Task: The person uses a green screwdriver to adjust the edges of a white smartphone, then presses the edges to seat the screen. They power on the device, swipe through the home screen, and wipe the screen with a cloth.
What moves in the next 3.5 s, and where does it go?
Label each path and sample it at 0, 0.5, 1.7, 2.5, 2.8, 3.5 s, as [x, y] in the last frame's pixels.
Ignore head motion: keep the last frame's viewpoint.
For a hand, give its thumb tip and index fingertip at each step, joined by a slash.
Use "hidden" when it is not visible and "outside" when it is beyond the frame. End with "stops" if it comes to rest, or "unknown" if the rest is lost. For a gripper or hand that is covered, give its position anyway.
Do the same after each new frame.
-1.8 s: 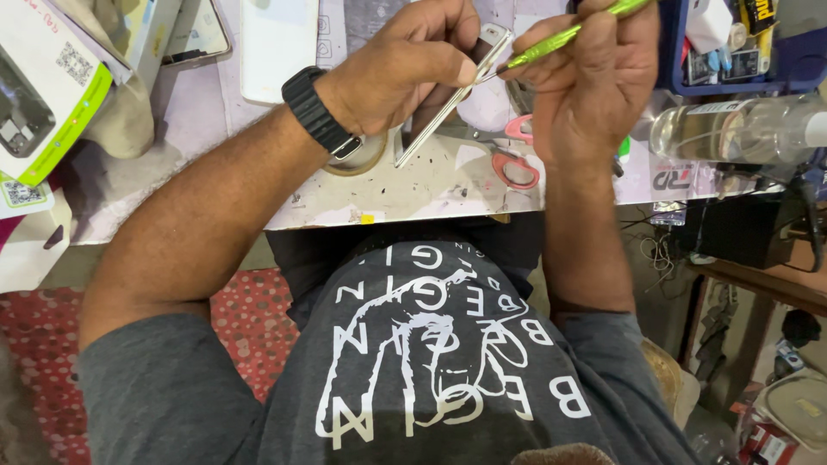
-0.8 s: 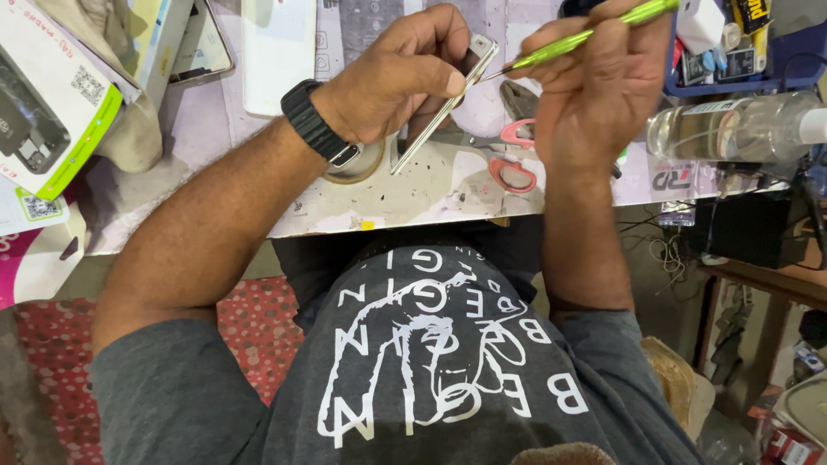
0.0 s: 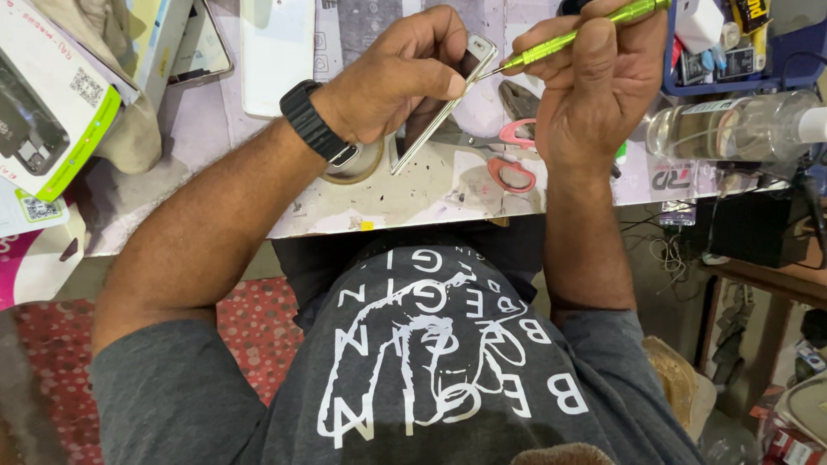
white smartphone: [443, 103] [443, 106] [435, 112] [447, 94] [451, 92] [454, 85]
green screwdriver: [572, 37] [565, 37] [561, 42] [529, 64] [531, 64] [527, 46]
left hand: [455, 84]/[453, 58] [454, 87]/[455, 64] [457, 69]/[458, 75] [457, 59]/[453, 51] [465, 61]/[457, 45] [461, 51]/[459, 41]
right hand: [601, 31]/[596, 9] [605, 26]/[591, 5] [598, 29]/[583, 11] [478, 77]/[490, 56] [472, 81]/[493, 55] [477, 62]/[497, 32]

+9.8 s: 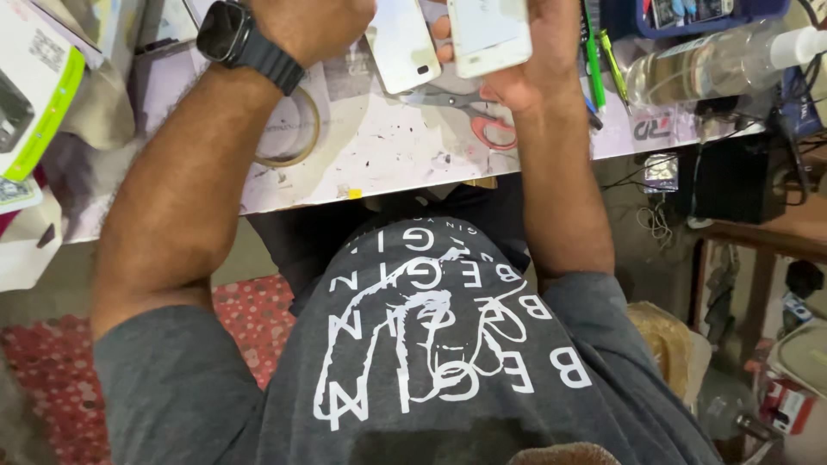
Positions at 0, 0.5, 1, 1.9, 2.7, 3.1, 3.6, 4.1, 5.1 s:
white smartphone: [490, 19] [478, 25] [452, 7] outside outside outside outside [409, 13] [441, 17]
white phone back cover: hidden [413, 27] [405, 14] outside outside hidden hidden hidden hidden
right hand: outside [498, 12]/outside outside outside outside outside [407, 48]/outside [426, 59]/[430, 41] [469, 70]/[486, 42]

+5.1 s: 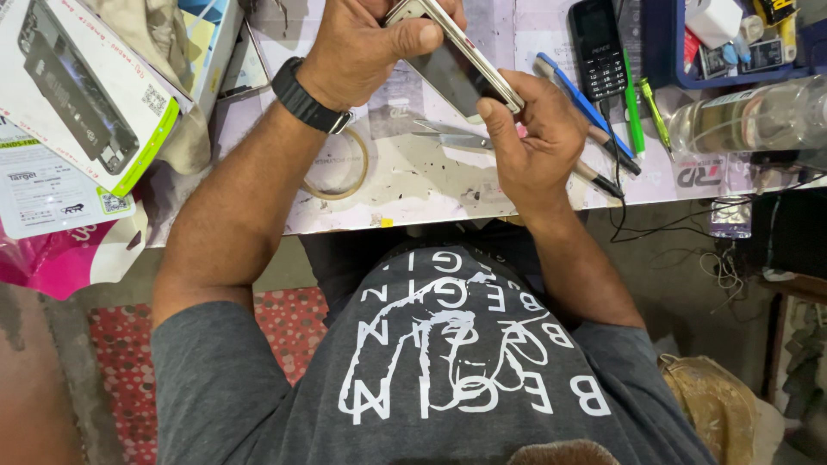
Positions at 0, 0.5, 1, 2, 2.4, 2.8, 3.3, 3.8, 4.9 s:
white smartphone: [454, 57] [439, 74] [426, 59] [424, 54] [415, 55] [442, 54] [446, 55] [455, 56] [497, 53]
left hand: [435, 39]/[441, 30] [434, 17]/[443, 7] [430, 27]/[452, 5] [441, 39]/[449, 17] [439, 48]/[441, 33] [436, 40]/[436, 15] [434, 33]/[438, 17] [445, 36]/[453, 24] [465, 47]/[463, 37]
right hand: [482, 102]/[498, 76] [471, 110]/[472, 98] [439, 105]/[459, 64] [444, 104]/[454, 88] [443, 103]/[452, 87] [477, 94]/[487, 81] [472, 93]/[490, 69] [489, 86]/[498, 73] [517, 81]/[530, 60]

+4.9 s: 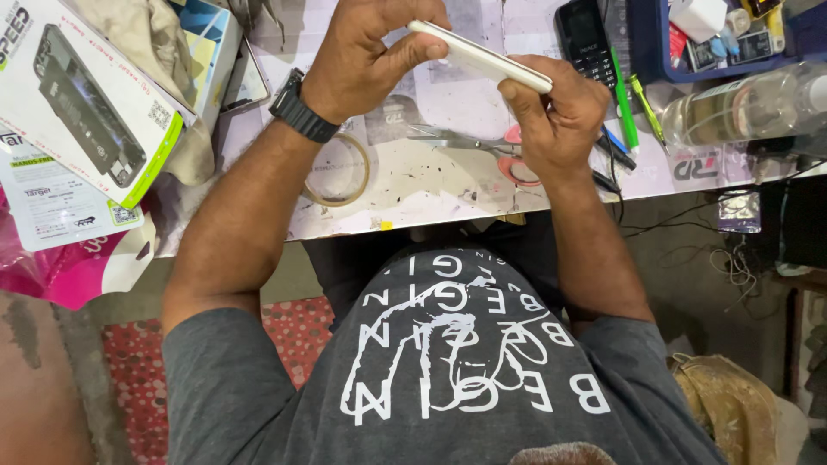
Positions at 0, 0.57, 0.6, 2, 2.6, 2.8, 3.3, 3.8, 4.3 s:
white smartphone: [479, 57] [482, 65] [482, 65] [485, 59] [477, 47] [471, 43] [472, 44] [466, 61] [468, 81]
left hand: [447, 52]/[445, 42] [449, 62]/[441, 46] [448, 64]/[441, 47] [443, 52]/[451, 39] [429, 30]/[410, 45] [425, 24]/[411, 39] [416, 30]/[423, 23] [428, 48]/[430, 42] [442, 65]/[456, 44]
right hand: [501, 83]/[513, 62] [503, 79]/[516, 63] [504, 80]/[517, 65] [526, 77]/[532, 55] [529, 72]/[521, 54] [508, 76]/[506, 60] [489, 81]/[507, 64] [525, 76]/[484, 73] [493, 77]/[465, 74]

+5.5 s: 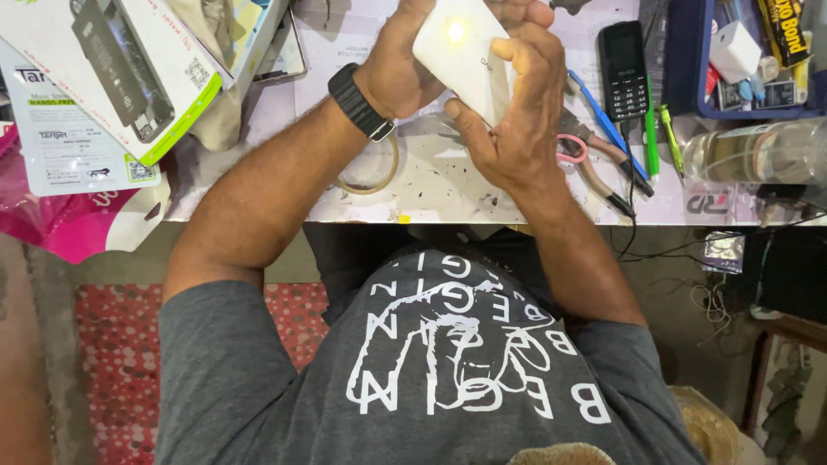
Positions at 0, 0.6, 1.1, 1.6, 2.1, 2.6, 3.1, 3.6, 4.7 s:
white smartphone: [465, 54] [509, 51] [508, 48] [507, 50] [489, 45] [420, 55] [424, 54] [433, 58] [475, 35]
white phone back cover: [465, 54] hidden hidden hidden hidden [420, 55] [427, 53] [437, 54] hidden
left hand: outside/[515, 18] [490, 40]/[501, 58] [501, 46]/[504, 36] [498, 48]/[507, 38] [479, 24]/[519, 21] outside/[441, 60] outside/[441, 50] outside/[440, 46] [478, 37]/[519, 18]
right hand: [445, 103]/[502, 44] [536, 71]/[505, 25] [544, 73]/[505, 44] [551, 68]/[504, 34] [479, 104]/[499, 52] [383, 129]/[412, 77] [403, 114]/[427, 69] [419, 115]/[440, 67] [480, 85]/[510, 45]

